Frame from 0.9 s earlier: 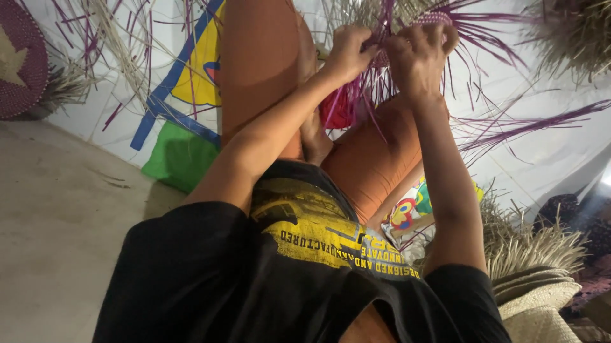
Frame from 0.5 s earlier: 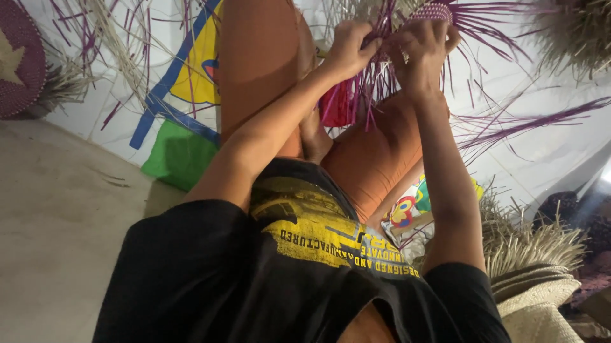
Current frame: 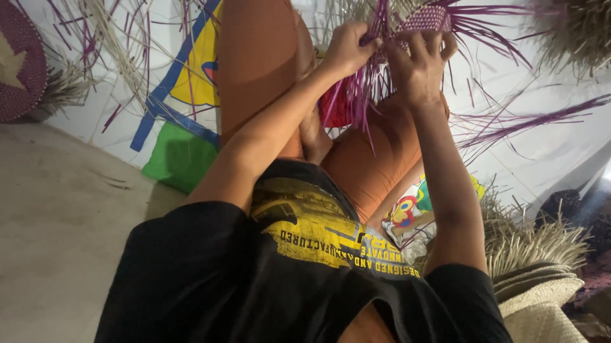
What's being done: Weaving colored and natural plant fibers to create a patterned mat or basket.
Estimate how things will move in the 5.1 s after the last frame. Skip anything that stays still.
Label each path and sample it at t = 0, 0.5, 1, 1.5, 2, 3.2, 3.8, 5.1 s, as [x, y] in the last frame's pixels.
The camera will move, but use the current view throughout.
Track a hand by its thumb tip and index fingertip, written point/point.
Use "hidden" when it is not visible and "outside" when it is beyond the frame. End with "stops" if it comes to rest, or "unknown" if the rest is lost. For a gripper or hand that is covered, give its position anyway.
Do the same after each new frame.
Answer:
natural straw strip: hidden hidden hidden hidden [357, 18] [341, 47] [332, 57] [356, 35]
left hand: [378, 43]/[368, 48] [380, 42]/[378, 45] [382, 41]/[375, 39] [381, 39]/[376, 32] [379, 44]/[374, 36] [372, 42]/[365, 40] [363, 37]/[357, 32] [357, 36]/[351, 38]
right hand: [388, 41]/[384, 44] [380, 39]/[392, 33] [394, 35]/[391, 37] [389, 32]/[384, 30] [389, 37]/[381, 33] [388, 41]/[389, 52] [388, 47]/[386, 53] unknown

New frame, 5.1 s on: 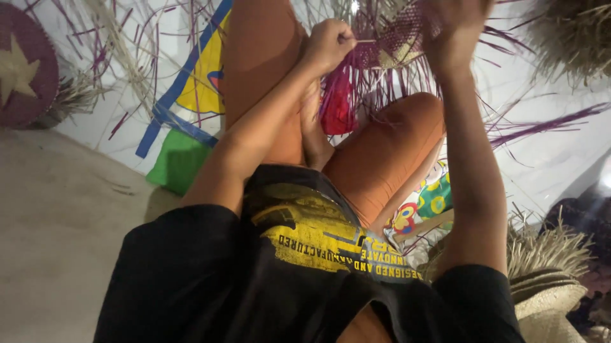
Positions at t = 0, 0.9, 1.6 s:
left hand: [353, 42]/[347, 44] [364, 42]/[362, 45] [366, 43]/[368, 41]

